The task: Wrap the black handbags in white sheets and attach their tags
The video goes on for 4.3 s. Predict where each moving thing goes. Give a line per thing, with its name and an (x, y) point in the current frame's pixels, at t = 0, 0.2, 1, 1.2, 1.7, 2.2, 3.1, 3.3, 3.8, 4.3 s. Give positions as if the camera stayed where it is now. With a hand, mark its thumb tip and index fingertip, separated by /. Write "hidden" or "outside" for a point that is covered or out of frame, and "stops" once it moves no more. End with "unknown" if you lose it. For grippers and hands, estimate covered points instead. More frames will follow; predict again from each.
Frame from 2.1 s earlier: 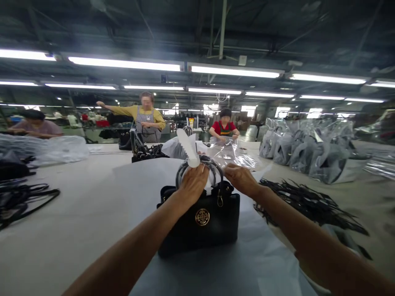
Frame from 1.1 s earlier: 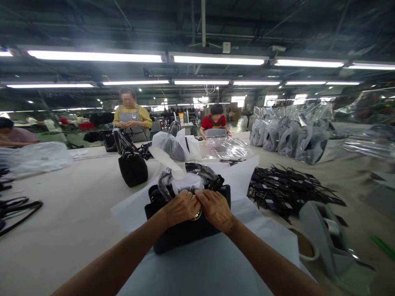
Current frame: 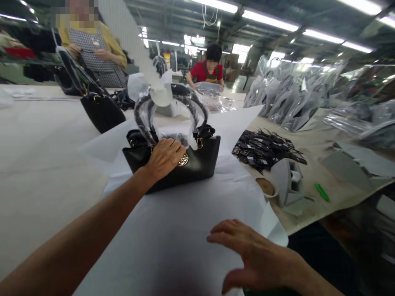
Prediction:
white wrapping sheet: (182, 210) (182, 210) (190, 214) (190, 215) (192, 202) (201, 193) (179, 179) (183, 175) (183, 165) (183, 168)
left hand: (182, 149)/(180, 152) (182, 149)/(180, 152) (181, 149)/(181, 152) (181, 149)/(181, 151) (181, 149)/(182, 151) (180, 149)/(181, 152) (180, 151)/(180, 154) (179, 152)/(180, 155) (172, 137)/(174, 144) unknown
right hand: (223, 277)/(208, 240) (209, 289)/(191, 276) (170, 295)/(161, 282) (174, 275)/(169, 284) (184, 213)/(178, 220) (174, 208)/(170, 187) (201, 153)/(195, 159) (199, 147)/(192, 150) (182, 130)/(173, 126) (190, 138)/(183, 136)

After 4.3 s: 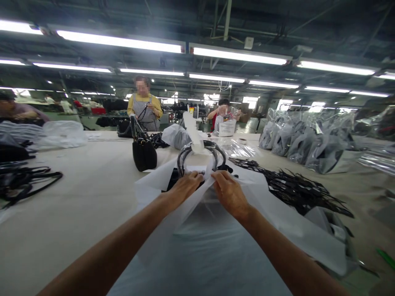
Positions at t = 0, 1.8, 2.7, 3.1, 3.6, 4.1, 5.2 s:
right hand: (216, 179)/(209, 177) (182, 185)/(187, 175) (214, 187)/(206, 182) (211, 191)/(207, 192) (345, 244)/(339, 239) (352, 248)/(356, 257) (259, 255)/(258, 260)

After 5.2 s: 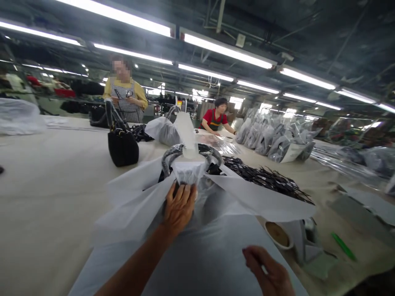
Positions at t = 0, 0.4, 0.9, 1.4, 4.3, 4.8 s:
white wrapping sheet: (197, 201) (192, 198) (193, 199) (192, 198) (189, 201) (189, 201)
left hand: (191, 196)/(196, 187) (188, 200)/(193, 191) (188, 200)/(191, 191) (186, 203)/(191, 193) unknown
right hand: (246, 253)/(244, 258) (193, 183)/(195, 192) (195, 183)/(200, 197) (193, 191)/(189, 180) (268, 194)/(271, 195) (278, 188)/(275, 189)

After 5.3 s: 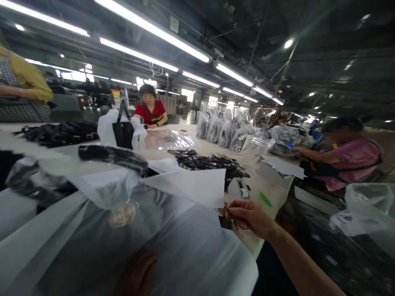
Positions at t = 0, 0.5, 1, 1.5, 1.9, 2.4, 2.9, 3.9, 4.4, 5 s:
black hang tag with cord: (225, 221) outside outside outside outside outside outside outside outside outside
left hand: (150, 268)/(158, 262) outside (146, 293)/(151, 295) (147, 292)/(153, 292) (146, 284)/(151, 286) (147, 281)/(151, 285) (152, 283)/(153, 287) (140, 272)/(141, 281) (113, 267)/(118, 275) (125, 271)/(130, 268)
right hand: (227, 210)/(228, 214) (150, 295)/(160, 293) (153, 287)/(159, 292) (163, 280)/(156, 284) (162, 277)/(159, 276) (152, 282)/(155, 293) (157, 278)/(161, 292) (144, 284)/(146, 274) outside/(125, 295) (128, 281)/(132, 287)

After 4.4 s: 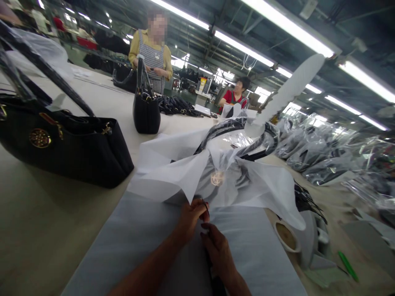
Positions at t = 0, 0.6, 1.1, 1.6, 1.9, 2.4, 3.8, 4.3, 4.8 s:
black handbag with gold emblem: (217, 178) (217, 178) (217, 178) (217, 178) (217, 178) (220, 174) (230, 174) stops
white wrapping sheet: (213, 181) (213, 181) (213, 181) (219, 184) (222, 185) (232, 184) stops
black hang tag with cord: (214, 271) (221, 259) (229, 267) (234, 254) (233, 224) (221, 198) (220, 188) (213, 184) (212, 183)
left hand: (208, 206)/(207, 213) (213, 214)/(214, 214) (190, 175)/(195, 160) (197, 162)/(198, 153) (202, 176)/(206, 167) (194, 147)/(198, 146) (200, 146)/(202, 150) stops
right hand: (203, 234)/(200, 228) (218, 222)/(213, 227) (227, 225)/(219, 231) (229, 212)/(222, 214) (233, 176)/(222, 184) (214, 154)/(211, 161) (207, 148)/(200, 147) stops

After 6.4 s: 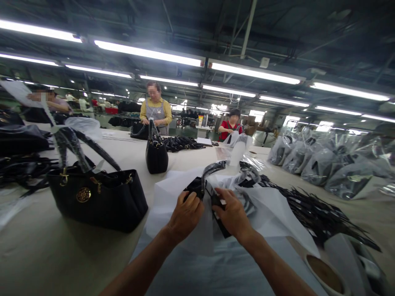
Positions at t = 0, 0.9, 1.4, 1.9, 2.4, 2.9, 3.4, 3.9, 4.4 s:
black hang tag with cord: (221, 218) (202, 214) (199, 209) (196, 202) (199, 195) (200, 198) (181, 213) (203, 243) (201, 238)
left hand: (199, 204)/(201, 205) (202, 214)/(203, 219) (194, 219)/(190, 221) (191, 209)/(191, 217) (189, 197)/(187, 199) (194, 203)/(198, 204) (176, 222)/(176, 225) (207, 262)/(208, 276) (222, 166)/(213, 146)
right hand: (216, 207)/(212, 190) (204, 213)/(205, 210) (201, 211)/(201, 208) (202, 197)/(204, 197) (199, 196)/(202, 198) (199, 199)/(197, 206) (210, 200)/(209, 201) (211, 209)/(210, 205) (215, 245)/(212, 246)

